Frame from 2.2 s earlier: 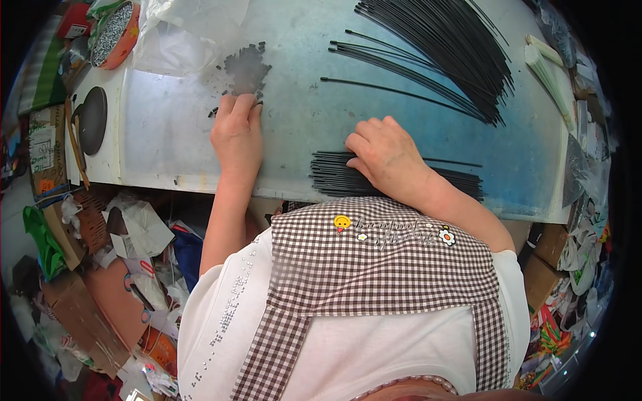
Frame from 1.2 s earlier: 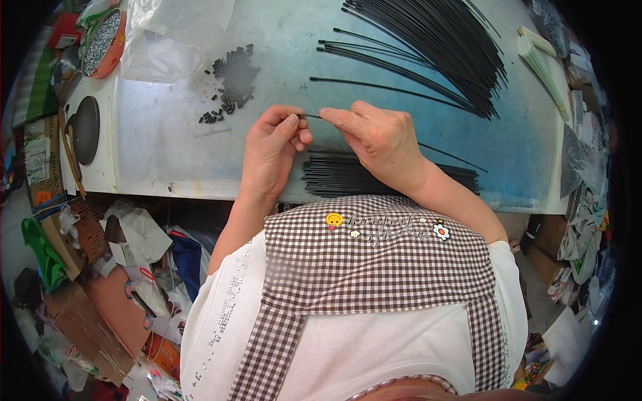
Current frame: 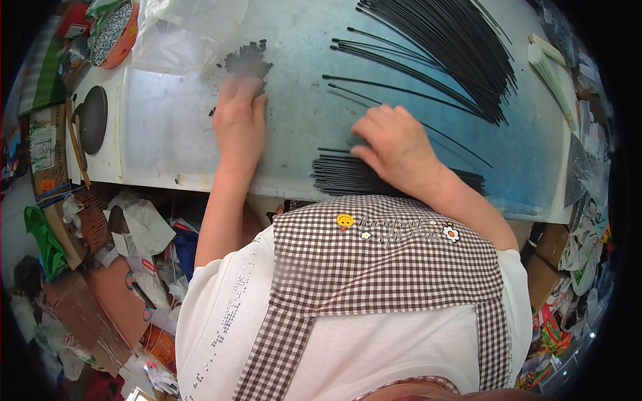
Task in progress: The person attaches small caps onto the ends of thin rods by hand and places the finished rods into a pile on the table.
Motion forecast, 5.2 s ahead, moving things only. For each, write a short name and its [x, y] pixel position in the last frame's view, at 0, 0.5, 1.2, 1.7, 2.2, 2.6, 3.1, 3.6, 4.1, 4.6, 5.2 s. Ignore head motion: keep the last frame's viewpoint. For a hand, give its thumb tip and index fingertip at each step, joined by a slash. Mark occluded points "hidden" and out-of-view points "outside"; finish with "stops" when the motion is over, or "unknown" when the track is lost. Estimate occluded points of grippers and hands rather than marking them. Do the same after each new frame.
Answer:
thin black rod: [416, 119] [416, 119] [424, 105] stops
thin black rod: hidden hidden [448, 127] [412, 136] [411, 136] [415, 139] hidden hidden hidden hidden hidden
thin black rod: hidden hidden hidden hidden hidden hidden [401, 158] [406, 143] [410, 141] [412, 149] hidden
small black cap: [332, 85] [332, 85] [349, 59] [348, 60] [348, 60] [348, 60] [348, 60] [348, 60] [348, 60] [348, 60] hidden
small black cap: hidden hidden [259, 92] [313, 111] [317, 112] hidden hidden hidden hidden hidden hidden
small black cap: hidden hidden hidden hidden hidden hidden hidden [298, 104] [315, 116] [333, 138] hidden
left hand: [259, 96]/[256, 87] [265, 94]/[266, 83] [255, 95]/[262, 87] [304, 111]/[308, 105] [308, 110]/[316, 108] [315, 115]/[324, 120] [275, 101]/[269, 94] [293, 109]/[293, 103] [309, 116]/[316, 112] [330, 134]/[329, 132] [254, 103]/[251, 98]
right hand: [363, 141]/[361, 128] [366, 157]/[363, 156] [394, 106]/[378, 87] [357, 125]/[339, 111] [359, 124]/[339, 110] [356, 133]/[341, 122] [357, 150]/[355, 135] [358, 137]/[356, 131] [353, 128]/[341, 117] [350, 144]/[346, 135] [356, 151]/[357, 147]

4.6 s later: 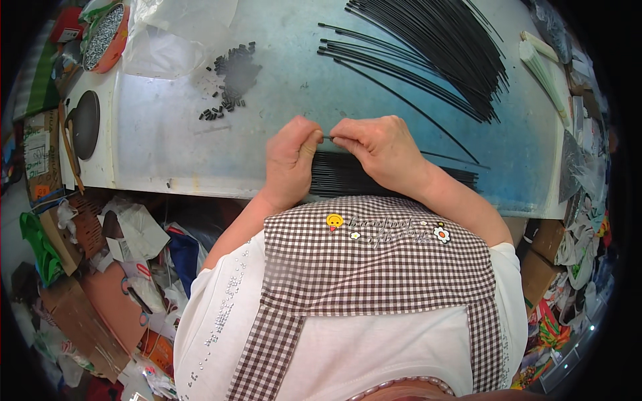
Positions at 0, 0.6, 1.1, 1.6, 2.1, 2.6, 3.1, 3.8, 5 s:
thin black rod: hidden [393, 157] [404, 136] [401, 136] [402, 135] hidden hidden hidden hidden
thin black rod: hidden hidden hidden hidden hidden [393, 158] [395, 140] [399, 140] hidden
small black cap: hidden hidden [305, 117] [310, 118] [318, 120] hidden hidden hidden hidden
left hand: [320, 133]/[319, 132] [244, 104]/[241, 100] [299, 118]/[304, 110] [303, 116]/[311, 115] [302, 118]/[304, 119] [235, 112]/[231, 108] [291, 114]/[298, 107] [304, 120]/[311, 122] [289, 113]/[293, 106]
right hand: [341, 144]/[336, 134] [347, 150]/[348, 146] [348, 126]/[339, 116] [345, 127]/[335, 118] [343, 129]/[340, 117] [350, 156]/[346, 149] [347, 133]/[333, 123] [342, 133]/[330, 123] [354, 147]/[351, 146]

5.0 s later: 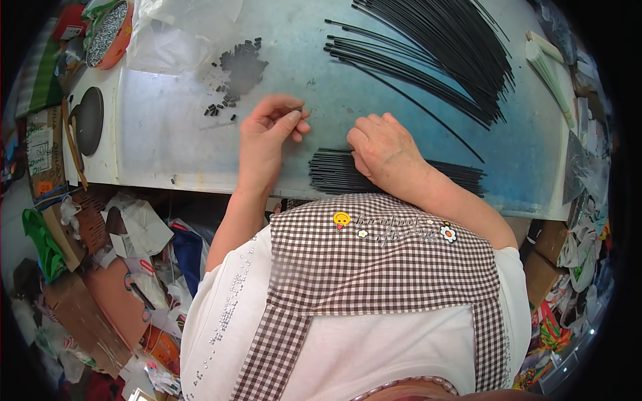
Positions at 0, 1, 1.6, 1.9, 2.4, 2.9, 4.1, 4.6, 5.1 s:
thin black rod: [401, 156] [407, 141] hidden hidden hidden hidden hidden hidden hidden
thin black rod: hidden hidden hidden [401, 162] [410, 139] [410, 146] hidden hidden hidden
small black cap: [301, 109] [317, 124] hidden hidden hidden hidden hidden hidden hidden
small black cap: hidden hidden hidden hidden [315, 117] [328, 132] hidden hidden hidden
left hand: [295, 110]/[299, 104] [309, 118]/[316, 123] [234, 120]/[231, 114] [280, 117]/[279, 112] [308, 116]/[314, 114] [317, 127]/[322, 126] [302, 119]/[305, 112] [306, 121]/[312, 122] [296, 117]/[295, 112]
right hand: [361, 146]/[358, 144] [355, 135]/[335, 122] [360, 154]/[360, 149] [360, 153]/[360, 151] [356, 127]/[341, 114] [346, 139]/[336, 129] [351, 129]/[336, 116] [350, 130]/[335, 120] [357, 127]/[350, 114]

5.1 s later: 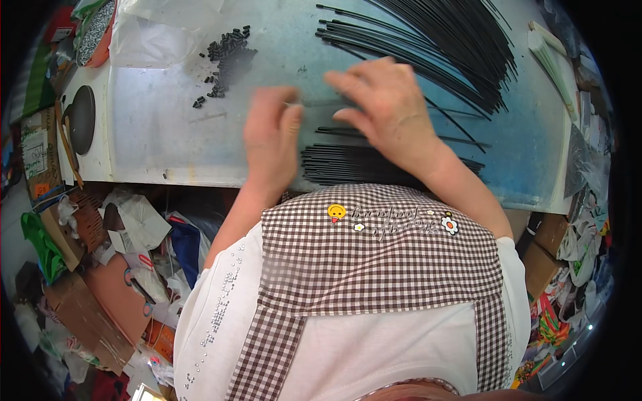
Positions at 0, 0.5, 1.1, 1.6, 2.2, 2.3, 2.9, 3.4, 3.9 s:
thin black rod: [403, 132] [403, 132] [418, 144] [425, 122] [420, 113] [419, 112] [421, 121] hidden hidden
thin black rod: hidden hidden [418, 146] [424, 133] [424, 133] [424, 133] [424, 133] [432, 134] [419, 113]
small black cap: hidden hidden hidden hidden [310, 93] [311, 94] [329, 114] hidden hidden
left hand: [287, 106]/[286, 100] [196, 116]/[189, 107] [270, 97]/[264, 92] [288, 93]/[282, 86] [302, 94]/[309, 88] [304, 95]/[311, 91] [320, 108]/[321, 104] [299, 63]/[294, 58] [308, 88]/[314, 81]
right hand: [352, 115]/[345, 102] [377, 99]/[379, 88] [379, 136]/[379, 131] [369, 113]/[356, 100] [349, 105]/[336, 93] [348, 105]/[335, 94] [344, 117]/[340, 106] [381, 115]/[385, 109] [357, 97]/[346, 86]

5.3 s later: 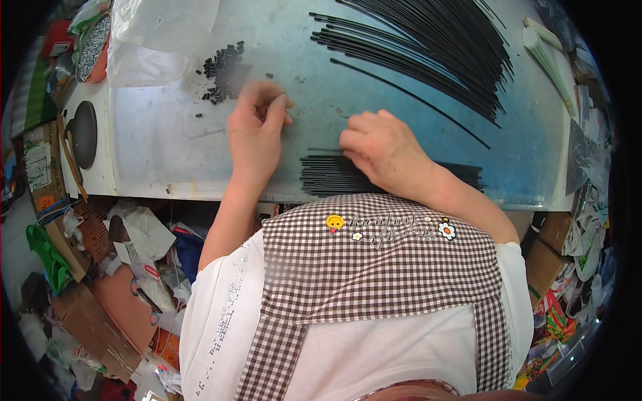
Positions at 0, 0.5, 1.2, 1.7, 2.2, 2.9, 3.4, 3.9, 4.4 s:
thin black rod: [393, 154] [402, 138] [404, 141] [404, 90] stops
thin black rod: hidden [400, 137] [398, 138] [397, 139] [400, 132] [401, 140] [396, 101] stops
thin black rod: hidden hidden hidden hidden hidden hidden [391, 158] [391, 139] [398, 136]
small black cap: hidden [306, 114] [320, 136] [317, 59] stops
small black cap: hidden hidden hidden hidden [299, 113] [308, 127] [308, 78] stops
left hand: [285, 99]/[283, 96] [299, 112]/[307, 110] [313, 129]/[317, 136] [257, 101]/[252, 94] [294, 114]/[296, 108] [303, 124]/[308, 124] [262, 88]/[260, 79] [285, 108]/[288, 103] [294, 112]/[303, 111]
right hand: [348, 154]/[350, 147] [349, 125]/[333, 112] [342, 143]/[336, 134] [349, 134]/[345, 116] [342, 125]/[329, 114] [344, 137]/[330, 128] [332, 153]/[332, 142] [341, 135]/[337, 128] [342, 125]/[326, 111]

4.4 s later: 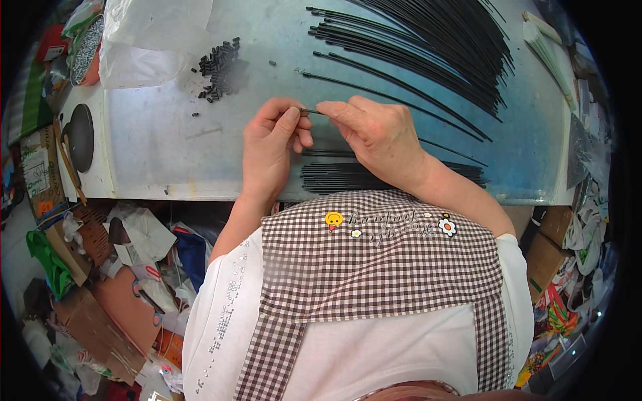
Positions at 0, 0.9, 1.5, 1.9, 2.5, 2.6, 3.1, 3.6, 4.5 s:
thin black rod: [399, 131] [398, 96] [398, 96] [398, 96] [398, 96] [398, 96] [399, 74] hidden hidden
thin black rod: hidden [394, 155] [398, 135] [397, 139] [393, 146] [397, 148] hidden hidden hidden
thin black rod: hidden hidden [394, 151] [394, 151] [394, 151] [394, 151] [394, 151] [397, 151] [402, 132]
small black cap: [303, 109] [307, 83] [307, 83] [307, 83] [307, 83] [307, 83] [319, 65] hidden hidden
small black cap: [273, 63] [285, 94] [293, 116] [301, 118] [307, 130] [315, 133] hidden hidden hidden
left hand: [292, 109]/[302, 107] [268, 69]/[266, 59] [285, 116]/[289, 109] [292, 117]/[301, 114] [304, 123]/[306, 127] [310, 126]/[308, 126] [231, 81]/[226, 61] [255, 129]/[251, 113] [287, 117]/[289, 108]
right hand: [342, 121]/[325, 107] [335, 153]/[334, 149] [343, 134]/[335, 129] [334, 128]/[319, 116] [326, 139]/[322, 133] [324, 144]/[324, 136] [372, 100]/[358, 78] [345, 153]/[344, 142] [341, 124]/[330, 114]

